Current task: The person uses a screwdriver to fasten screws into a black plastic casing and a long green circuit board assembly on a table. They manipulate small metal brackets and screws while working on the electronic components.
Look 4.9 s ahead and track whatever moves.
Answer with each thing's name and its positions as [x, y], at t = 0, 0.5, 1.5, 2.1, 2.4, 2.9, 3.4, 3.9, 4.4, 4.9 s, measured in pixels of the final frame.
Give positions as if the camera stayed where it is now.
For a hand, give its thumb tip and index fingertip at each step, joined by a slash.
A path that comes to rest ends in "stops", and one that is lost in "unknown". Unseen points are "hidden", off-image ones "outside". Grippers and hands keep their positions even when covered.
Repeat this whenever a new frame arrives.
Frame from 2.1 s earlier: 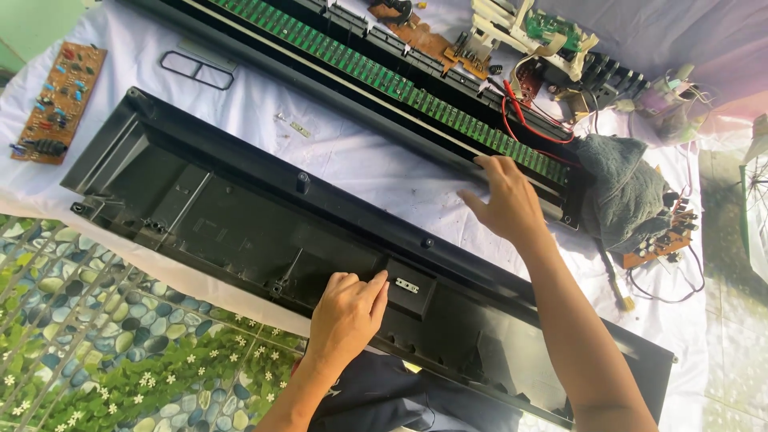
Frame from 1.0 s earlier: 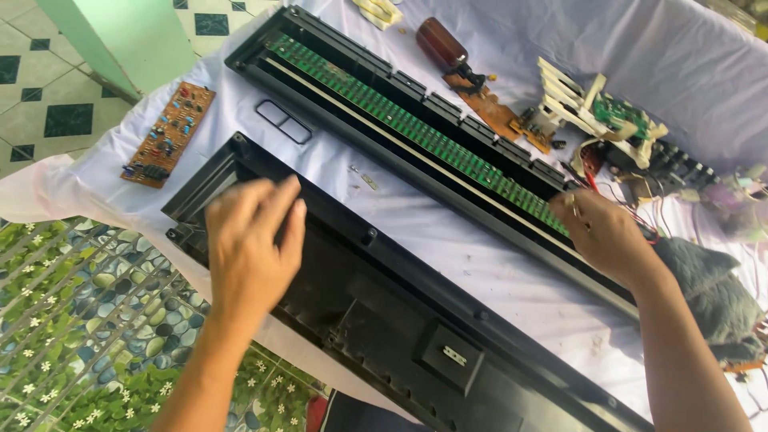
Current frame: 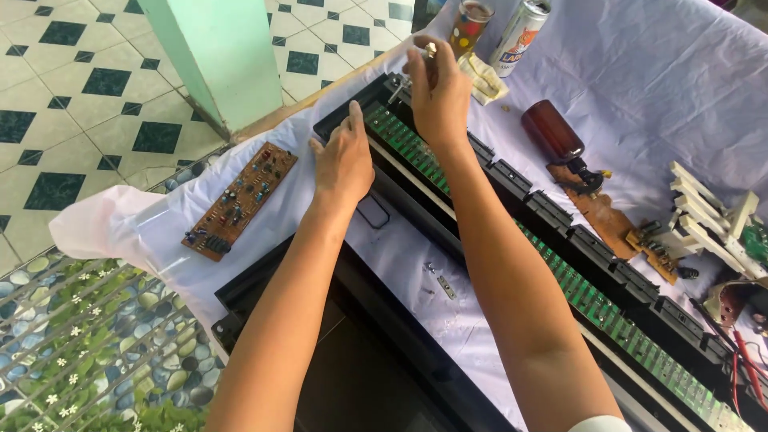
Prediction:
small screwdriver with clear handle: [414, 70] [429, 85] [407, 95] [393, 84] [381, 98] [379, 96] [381, 95] [388, 91] [387, 90] [381, 91]
left hand: [360, 156]/[352, 103] [338, 167]/[359, 120] [339, 162]/[368, 116] [342, 165]/[369, 118] [342, 162]/[367, 115] [342, 156]/[368, 117] [343, 151]/[369, 116] stops
right hand: [412, 53]/[414, 41] [431, 73]/[438, 59] [403, 82]/[410, 67] [389, 70]/[395, 58] [378, 68]/[399, 45] [358, 81]/[392, 50] [372, 83]/[392, 61] [375, 86]/[404, 57] [381, 75]/[397, 63] [373, 74]/[387, 62]

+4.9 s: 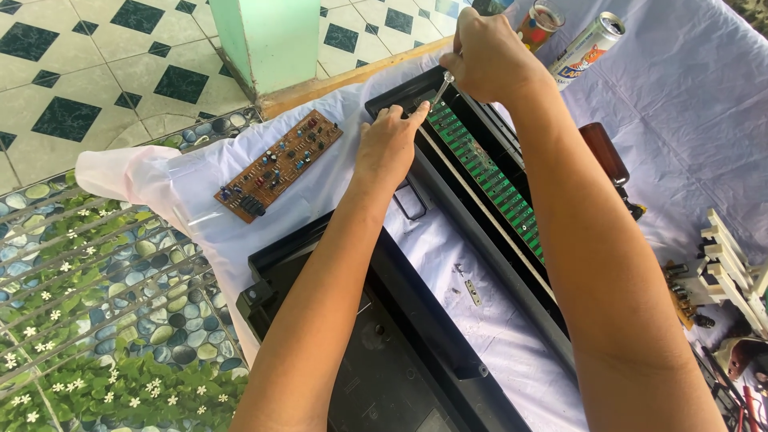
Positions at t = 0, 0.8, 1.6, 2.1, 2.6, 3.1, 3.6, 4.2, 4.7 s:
small screwdriver with clear handle: [449, 78] [457, 78] [449, 81] [452, 80] [452, 75] [449, 74] [453, 59] [480, 61] [477, 59]
right hand: [445, 59]/[463, 49] [453, 62]/[477, 49] [451, 67]/[459, 62] [453, 68]/[457, 60] [443, 57]/[461, 54] [436, 44]/[460, 45] [430, 54]/[468, 48] [464, 41]/[487, 44] [457, 39]/[485, 41]

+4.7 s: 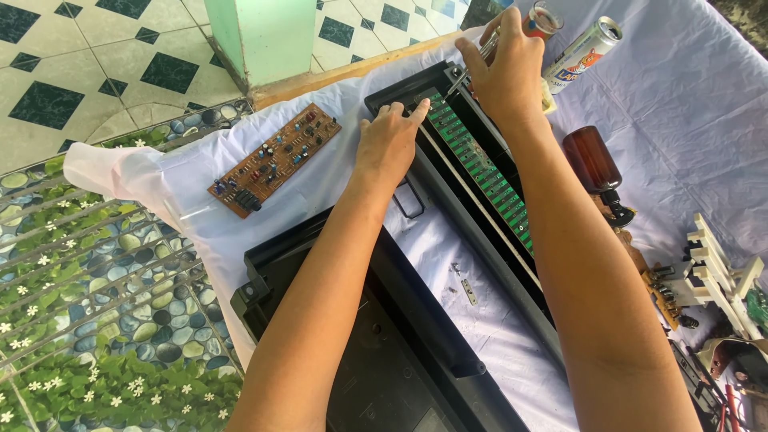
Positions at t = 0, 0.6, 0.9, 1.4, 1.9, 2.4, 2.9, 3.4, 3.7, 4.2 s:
small screwdriver with clear handle: [479, 59] [470, 58] [458, 70] [466, 73] [471, 66] [473, 70] [475, 67] [479, 61] [481, 63] hidden
right hand: [459, 38]/[488, 41] [457, 43]/[489, 39] [460, 55]/[471, 42] [457, 53]/[490, 40] [470, 64]/[472, 53] [458, 68]/[483, 48] [471, 47]/[488, 40] [482, 66]/[483, 49] [489, 46]/[495, 31] [439, 97]/[450, 100]

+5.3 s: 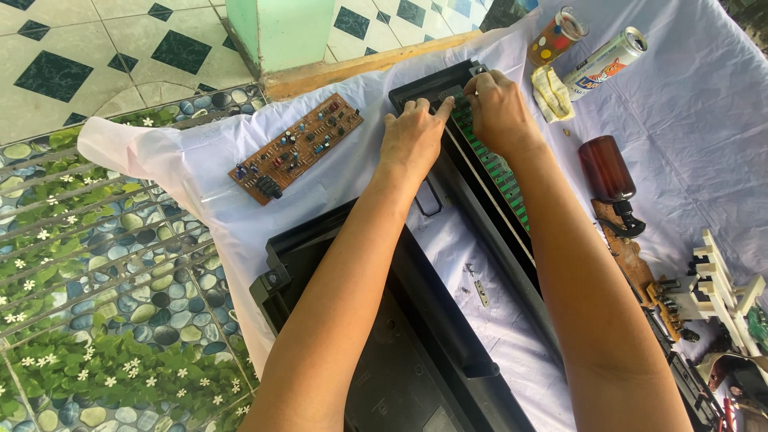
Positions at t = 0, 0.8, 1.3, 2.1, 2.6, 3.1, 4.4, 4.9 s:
small screwdriver with clear handle: [475, 92] [576, 310] outside outside outside outside outside outside
left hand: [423, 125]/[451, 98] [420, 131]/[438, 68] unknown
right hand: [473, 95]/[468, 93] [551, 302]/[546, 299] outside outside outside outside outside outside

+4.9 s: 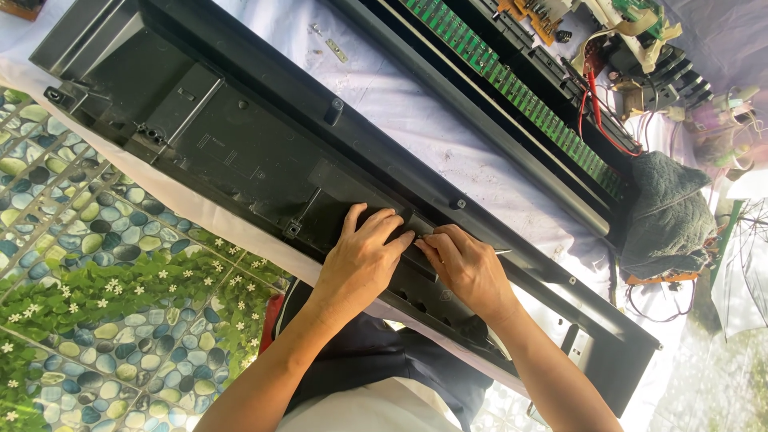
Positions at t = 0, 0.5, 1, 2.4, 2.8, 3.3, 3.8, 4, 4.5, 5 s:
small screwdriver with clear handle: [502, 252] [509, 256] [539, 244] [504, 268] [450, 255] [454, 254] [533, 250] [510, 260] [496, 262] [486, 260]
right hand: [425, 243]/[431, 243] [423, 245]/[433, 240] [532, 244]/[519, 231] [428, 245]/[427, 242] [427, 242]/[428, 237] [424, 243]/[433, 238] [518, 246]/[509, 241] [500, 254]/[499, 251] [481, 251]/[481, 254] [474, 251]/[474, 255]

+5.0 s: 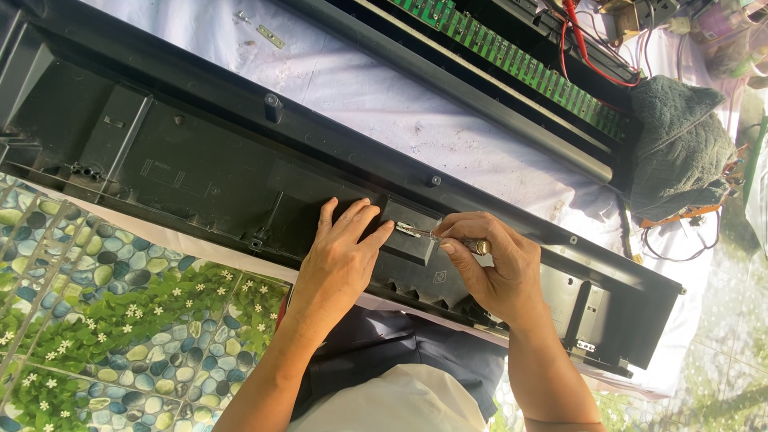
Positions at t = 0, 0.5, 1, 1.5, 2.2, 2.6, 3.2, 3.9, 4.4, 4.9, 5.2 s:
small screwdriver with clear handle: [458, 242] [457, 241] [455, 230] [427, 219] [413, 223] [425, 221] [424, 221] [429, 217] [414, 220] hidden hidden
right hand: [444, 235]/[445, 239] [442, 234]/[444, 234] [428, 228]/[434, 196] [417, 221]/[421, 206] [413, 228]/[420, 221] [416, 227]/[420, 220] [414, 230]/[427, 211] [422, 224]/[429, 200] [419, 231]/[411, 207] [412, 227]/[403, 188] [413, 226]/[403, 188]

